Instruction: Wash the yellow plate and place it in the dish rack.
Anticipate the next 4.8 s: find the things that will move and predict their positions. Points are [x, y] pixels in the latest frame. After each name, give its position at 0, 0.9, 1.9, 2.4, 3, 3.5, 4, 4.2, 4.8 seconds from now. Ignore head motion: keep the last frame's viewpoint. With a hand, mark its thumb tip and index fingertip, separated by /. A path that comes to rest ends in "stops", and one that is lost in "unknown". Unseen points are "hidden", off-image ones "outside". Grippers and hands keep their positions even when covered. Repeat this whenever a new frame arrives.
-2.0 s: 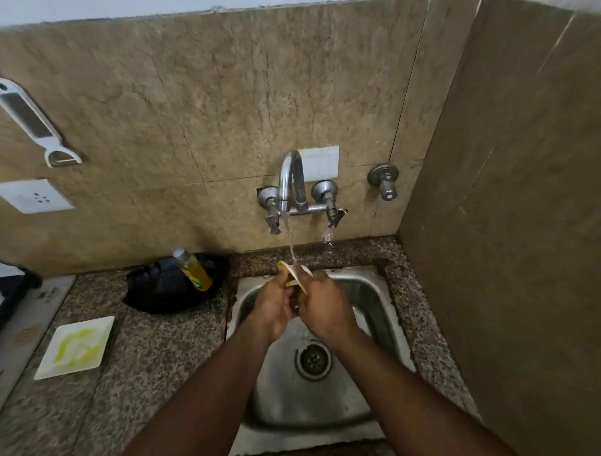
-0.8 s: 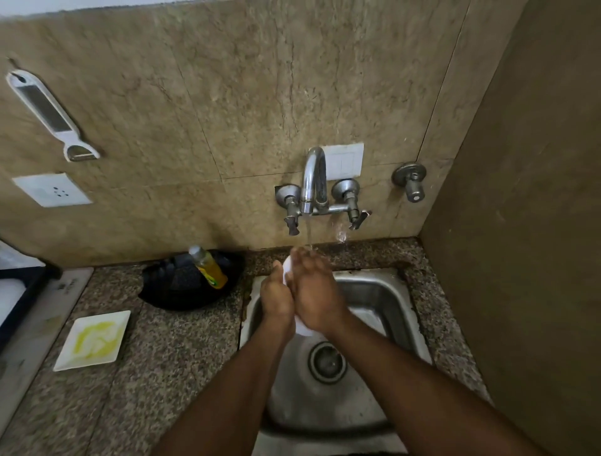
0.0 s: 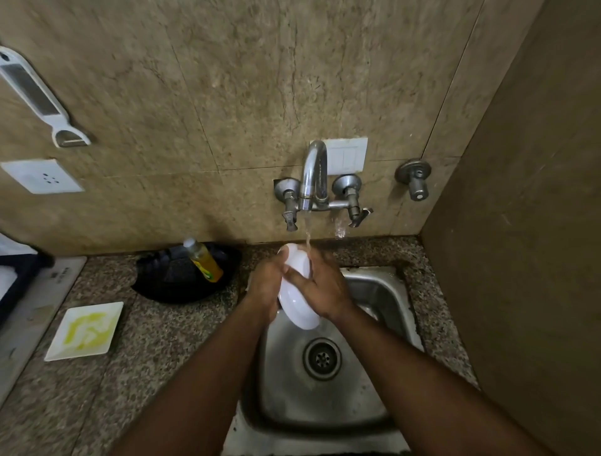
round yellow-rimmed plate: [298, 290] [306, 295] [291, 305] [298, 292] [302, 289] [304, 295] [302, 294] [306, 278] [324, 269]
left hand: [286, 246]/[299, 256] [296, 259]/[310, 270] [287, 255]/[304, 261] [299, 273]/[306, 270] [296, 260]/[310, 264] [297, 257]/[311, 268] [269, 275]/[277, 280] [288, 263]/[288, 268] [318, 253]/[304, 237]
right hand: [284, 269]/[300, 248] [310, 254]/[304, 269] [293, 263]/[289, 254] [294, 260]/[304, 255] [306, 246]/[303, 250] [310, 256]/[300, 269] [319, 269]/[317, 266] [317, 253]/[317, 250] [335, 258]/[337, 253]

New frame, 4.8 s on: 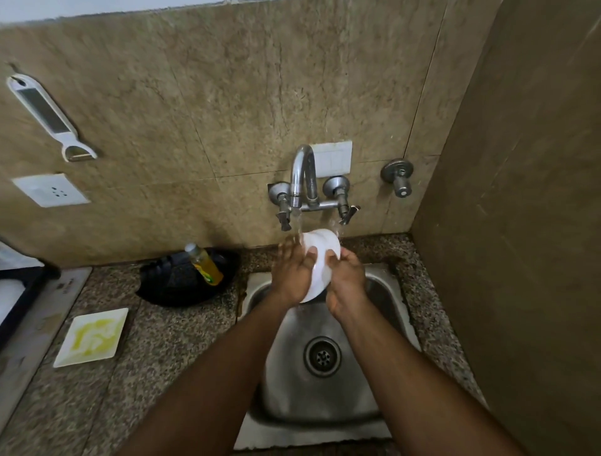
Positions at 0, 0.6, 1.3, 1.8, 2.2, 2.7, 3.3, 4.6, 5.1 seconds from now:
round yellow-rimmed plate: [317, 264] [299, 276] [307, 278] [326, 301] [304, 267] [300, 255] [301, 249] [279, 303] [203, 313]
left hand: [310, 248]/[298, 235] [272, 268]/[282, 273] [283, 281]/[286, 277] [290, 307]/[292, 293] [270, 282]/[268, 269] [270, 269]/[272, 255] [269, 263]/[271, 249] [247, 327]/[247, 314] [149, 349]/[149, 313]
right hand: [327, 253]/[329, 249] [326, 319]/[300, 302] [342, 222]/[343, 207] [347, 286]/[335, 276] [342, 271]/[323, 243] [347, 267]/[323, 230] [350, 264]/[326, 226] [315, 309]/[308, 311] [221, 323]/[220, 319]

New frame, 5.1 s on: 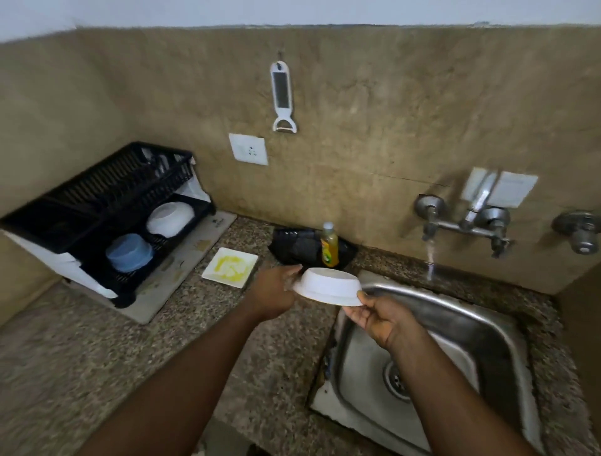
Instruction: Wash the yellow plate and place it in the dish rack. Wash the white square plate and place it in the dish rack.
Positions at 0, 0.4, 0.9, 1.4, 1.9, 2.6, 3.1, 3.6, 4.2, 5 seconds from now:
round yellow-rimmed plate: [329, 286] [220, 223] [149, 173] [145, 169] [141, 171] [143, 166] [143, 166] [143, 166] hidden hidden
white square plate: [230, 267] [230, 267] [230, 267] [230, 267] [230, 267] [230, 267] [244, 278] [351, 300] [429, 297] [415, 295]
metal tap handle: [500, 246] [500, 246] [500, 246] [500, 246] [500, 246] [500, 246] [500, 246] [500, 246] [509, 246] [511, 251]
left hand: [298, 293]/[300, 266] [158, 214]/[149, 203] [111, 204]/[92, 190] [108, 204]/[102, 194] [107, 199]/[101, 194] [196, 243]/[195, 250] [222, 271]/[218, 274] [324, 281]/[332, 290] [403, 277]/[413, 285] [391, 270]/[402, 282]
right hand: [355, 299]/[351, 296] [227, 224]/[229, 222] [145, 169]/[150, 167] [134, 162]/[142, 161] [131, 160]/[140, 165] [227, 253]/[235, 255] [259, 282]/[261, 280] [376, 317]/[373, 310] [508, 241]/[522, 248] [491, 251]/[496, 264]

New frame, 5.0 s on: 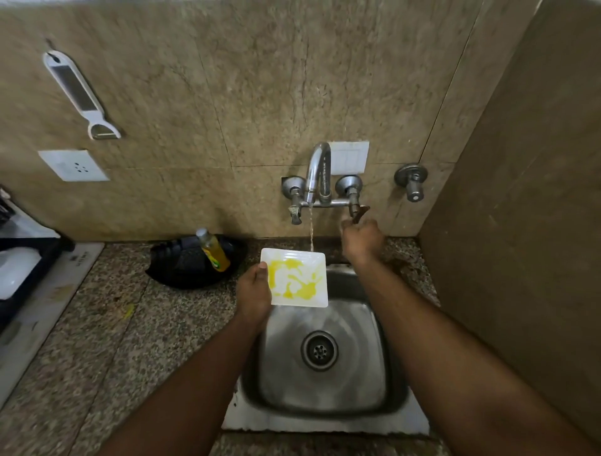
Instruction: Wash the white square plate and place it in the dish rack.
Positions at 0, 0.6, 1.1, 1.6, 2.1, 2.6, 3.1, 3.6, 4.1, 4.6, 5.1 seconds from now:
white square plate: [295, 277] [287, 261] [280, 258] [283, 266] [283, 266] [292, 273] [306, 283] [317, 277] [314, 266] [313, 260] [322, 265]
left hand: [263, 263]/[277, 271] [253, 244]/[263, 255] [244, 248]/[252, 259] [256, 250]/[270, 272] [256, 262]/[263, 274] [267, 264]/[271, 277] [278, 268]/[270, 268] [323, 276]/[306, 257] [327, 274]/[318, 253] [326, 275]/[316, 249] [298, 256]/[295, 262]
right hand: [344, 218]/[353, 228] [302, 258]/[298, 248] [301, 261]/[296, 263] [291, 286]/[308, 269] [298, 286]/[310, 266] [299, 279]/[314, 255] [322, 274]/[323, 260] [346, 271]/[343, 266] [348, 257]/[346, 251] [342, 252]/[342, 247] [349, 250]/[349, 245]

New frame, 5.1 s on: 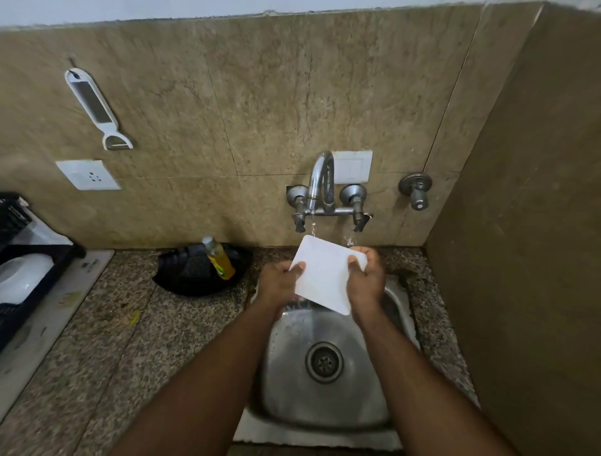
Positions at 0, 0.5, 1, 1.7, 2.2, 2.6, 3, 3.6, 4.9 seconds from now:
white square plate: [327, 274] [306, 273] [300, 280] [287, 272] [291, 261] [291, 265] [292, 261] [313, 269] [329, 280]
left hand: [302, 263]/[299, 269] [286, 259]/[291, 262] [294, 304]/[289, 278] [271, 269]/[277, 272] [287, 274]/[297, 277] unknown
right hand: [352, 258]/[353, 252] [315, 283]/[333, 252] [305, 295]/[320, 280] [284, 302]/[296, 287] [294, 278]/[304, 272] [290, 275]/[294, 278] [290, 275]/[295, 274] [338, 274]/[335, 270] [352, 281]/[350, 278]

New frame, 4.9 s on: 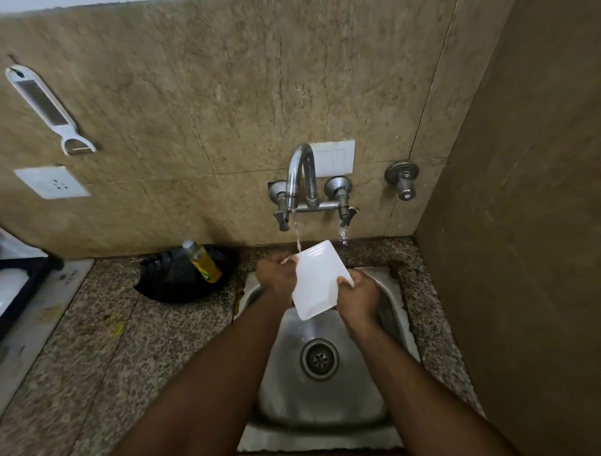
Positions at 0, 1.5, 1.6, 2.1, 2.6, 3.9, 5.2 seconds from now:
white square plate: [317, 279] [309, 258] [313, 256] [294, 271] [305, 263] [289, 276] [284, 275]
left hand: [294, 260]/[292, 256] [295, 272]/[295, 258] [303, 272]/[300, 260] [269, 249]/[295, 268] [293, 257]/[308, 262] [275, 256]/[276, 263] [271, 278]/[280, 292]
right hand: [341, 279]/[338, 276] [329, 254]/[329, 248] [336, 253]/[337, 247] [313, 287]/[308, 258] [298, 292]/[298, 257] [301, 269]/[307, 262] [282, 251]/[280, 253]

